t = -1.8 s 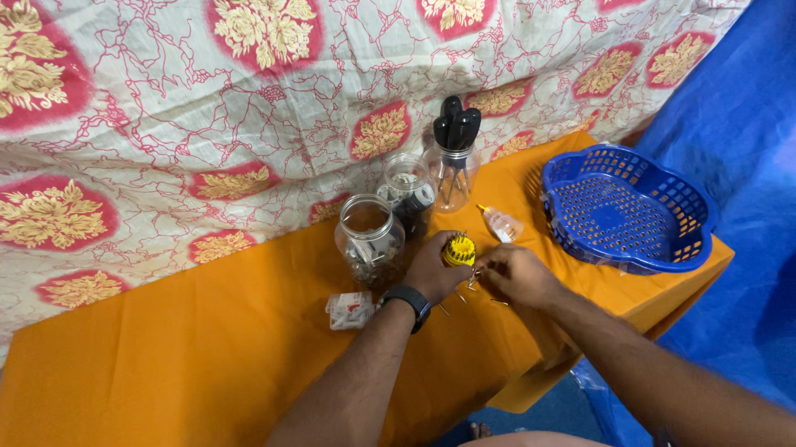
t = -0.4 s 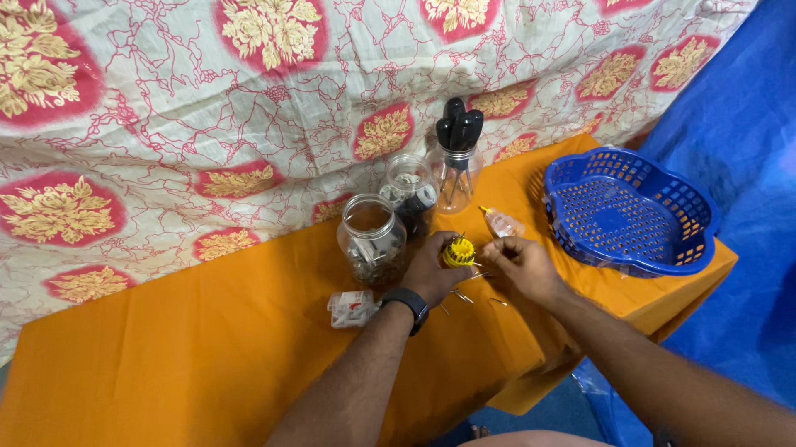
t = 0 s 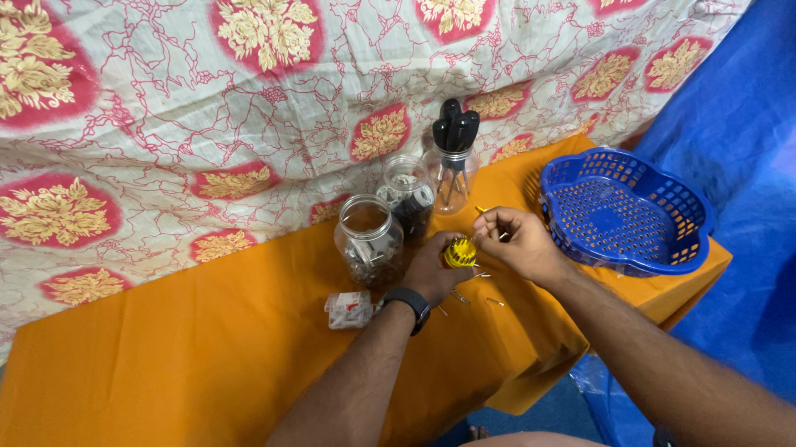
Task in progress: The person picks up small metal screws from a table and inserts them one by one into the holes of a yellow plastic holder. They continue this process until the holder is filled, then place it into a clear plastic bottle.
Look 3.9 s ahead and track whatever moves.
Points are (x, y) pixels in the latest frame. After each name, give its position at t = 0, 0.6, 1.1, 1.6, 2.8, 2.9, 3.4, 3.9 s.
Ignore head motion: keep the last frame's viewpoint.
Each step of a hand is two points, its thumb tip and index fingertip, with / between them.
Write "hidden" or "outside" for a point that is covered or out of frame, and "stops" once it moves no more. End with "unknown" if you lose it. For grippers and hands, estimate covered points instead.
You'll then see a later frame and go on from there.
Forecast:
small metal screwdriver bit: hidden hidden hidden (475, 262) (470, 235) (472, 235) (473, 236) hidden
right hand: (478, 239)/(477, 234) (485, 229)/(484, 225) (475, 282)/(473, 273) (480, 267)/(477, 261) (481, 234)/(478, 230) (481, 234)/(479, 232) (481, 236)/(482, 233) (487, 246)/(487, 249)

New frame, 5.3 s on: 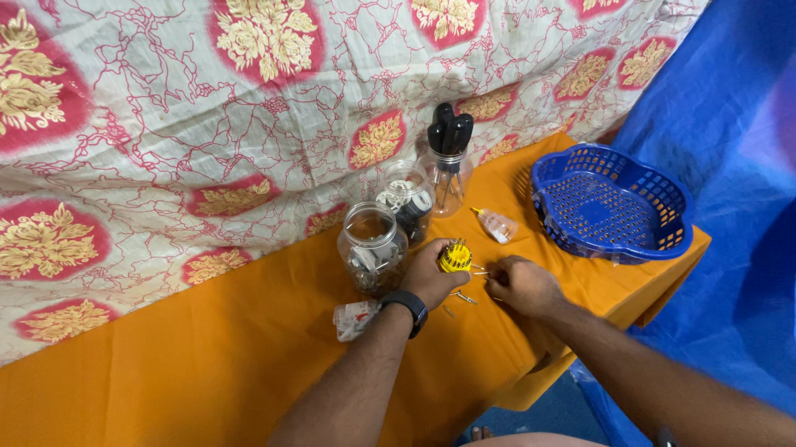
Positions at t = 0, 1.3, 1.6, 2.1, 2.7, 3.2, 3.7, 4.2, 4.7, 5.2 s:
yellow plastic bit holder: (455, 258) (476, 257) (476, 258) (477, 259) (476, 260) (462, 257) (460, 259) (463, 258) (474, 258) (475, 260)
small metal screwdriver bit: (481, 273) (495, 247) (494, 242) (493, 244) (490, 246) hidden hidden hidden hidden hidden
small metal screwdriver bit: hidden hidden hidden hidden hidden (483, 266) (486, 259) (489, 252) (490, 245) (484, 245)
left hand: (467, 274)/(460, 248) (491, 275)/(476, 245) (491, 276)/(477, 246) (493, 275)/(477, 245) (491, 278)/(478, 248) (480, 273)/(463, 247) (478, 274)/(458, 246) (480, 272)/(468, 248) (485, 276)/(473, 244) (488, 279)/(475, 248)
right hand: (489, 287)/(495, 275) (504, 245)/(502, 231) (503, 241)/(501, 225) (502, 240)/(500, 225) (501, 243)/(497, 226) (494, 269)/(495, 263) (490, 268)/(499, 266) (500, 251)/(497, 249) (500, 248)/(495, 245) (495, 249)/(492, 242)

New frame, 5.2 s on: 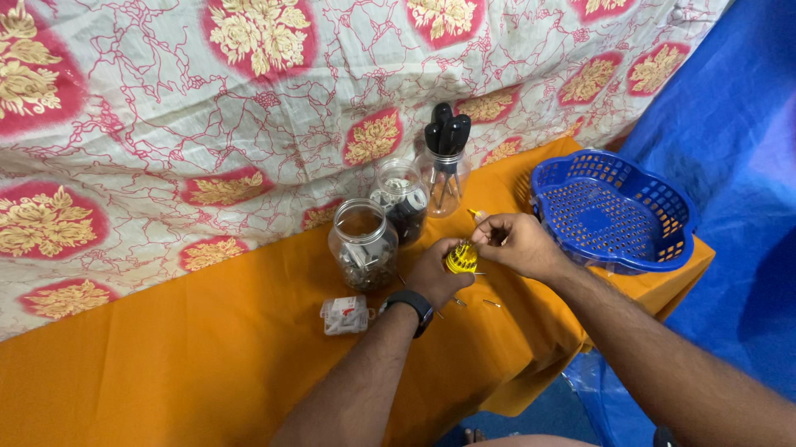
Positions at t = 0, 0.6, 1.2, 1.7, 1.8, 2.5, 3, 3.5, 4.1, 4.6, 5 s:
yellow plastic bit holder: (461, 258) (441, 249) (446, 254) (449, 255) (450, 254) (459, 256) (460, 257) (452, 255) (436, 254) (434, 258) (441, 257)
small metal screwdriver bit: hidden hidden hidden hidden (472, 269) (479, 246) (477, 245) hidden hidden hidden hidden
left hand: (472, 278)/(462, 247) (450, 265)/(442, 237) (456, 271)/(444, 242) (459, 271)/(450, 242) (459, 269)/(450, 241) (468, 273)/(458, 243) (469, 275)/(460, 243) (464, 271)/(452, 240) (447, 271)/(438, 243) (445, 274)/(436, 246) (454, 272)/(443, 245)
right hand: (481, 248)/(478, 241) (468, 288)/(468, 282) (462, 302)/(468, 290) (475, 293)/(480, 283) (477, 288)/(479, 278) (491, 241)/(491, 231) (484, 245)/(482, 227) (487, 234)/(485, 228) (454, 288)/(455, 279) (456, 284)/(461, 276) (467, 284)/(469, 274)

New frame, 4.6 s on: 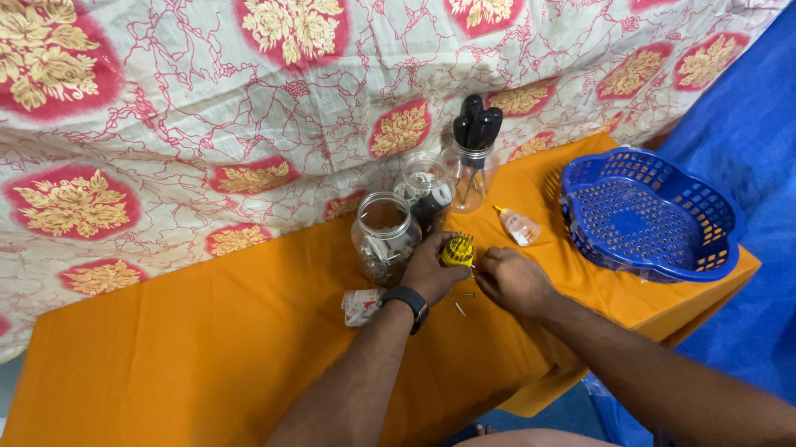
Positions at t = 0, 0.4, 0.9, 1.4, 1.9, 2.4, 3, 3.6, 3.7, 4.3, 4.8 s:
yellow plastic bit holder: (458, 252) (465, 251) (470, 251) (469, 253) (469, 251) (476, 251) (474, 249) (460, 253) (459, 255) (460, 256) (471, 252)
left hand: (469, 269)/(460, 240) (478, 268)/(468, 240) (487, 269)/(472, 240) (485, 271)/(466, 240) (490, 267)/(470, 238) (496, 269)/(475, 241) (492, 268)/(479, 234) (471, 272)/(463, 241) (471, 274)/(463, 244) (472, 275)/(464, 244) (481, 270)/(475, 241)
right hand: (480, 280)/(485, 272) (490, 280)/(493, 270) (492, 279)/(497, 270) (490, 283)/(501, 273) (508, 239)/(506, 241) (499, 236)/(495, 233) (506, 236)/(502, 228) (491, 277)/(492, 270) (486, 277)/(480, 267) (489, 282)/(496, 279) (490, 287)/(498, 280)

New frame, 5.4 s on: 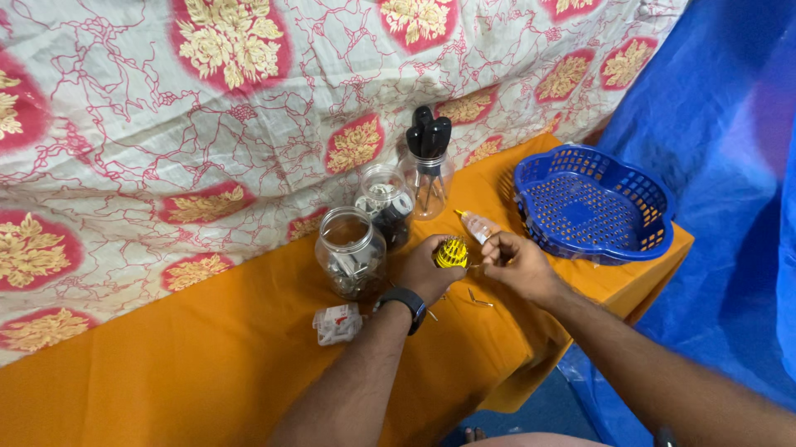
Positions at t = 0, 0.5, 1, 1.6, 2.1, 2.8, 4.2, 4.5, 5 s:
yellow plastic bit holder: (451, 255) (466, 254) (465, 256) (467, 257) (444, 253) (426, 260) (435, 267) (440, 267) (441, 270)
small metal screwdriver bit: (475, 266) (487, 250) (486, 251) (483, 246) hidden hidden hidden hidden hidden
left hand: (463, 271)/(454, 245) (476, 271)/(472, 242) (475, 275)/(470, 244) (478, 277)/(472, 244) (459, 268)/(446, 242) (437, 276)/(432, 250) (452, 282)/(442, 252) (455, 285)/(445, 256) (456, 289)/(447, 257)
right hand: (485, 269)/(485, 257) (496, 253)/(497, 240) (493, 253)/(495, 237) (487, 255)/(487, 228) (484, 296)/(482, 293) (422, 316)/(423, 306) (471, 261)/(470, 256) (469, 264)/(467, 263) (468, 271)/(469, 269)

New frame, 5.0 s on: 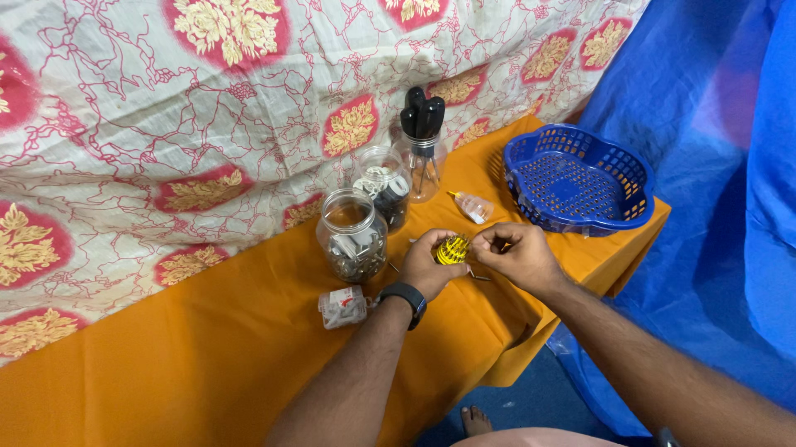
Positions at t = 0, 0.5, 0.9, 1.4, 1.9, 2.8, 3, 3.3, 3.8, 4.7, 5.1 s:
yellow plastic bit holder: (451, 251) (475, 258) (502, 253) (520, 253) (520, 258) (520, 258) (520, 258) (519, 256) (525, 260) (520, 258) (516, 259)
left hand: (468, 268)/(456, 238) (495, 269)/(482, 237) (475, 267)/(459, 232) (478, 269)/(475, 260) (475, 272)/(468, 262) (456, 275)/(453, 266) (454, 270)/(450, 266) (505, 246)/(501, 245) (529, 244)/(526, 250) (520, 252)/(521, 240) (438, 279)/(436, 260)
right hand: (479, 250)/(479, 248) (473, 286)/(472, 258) (494, 273)/(495, 252) (512, 272)/(511, 252) stops

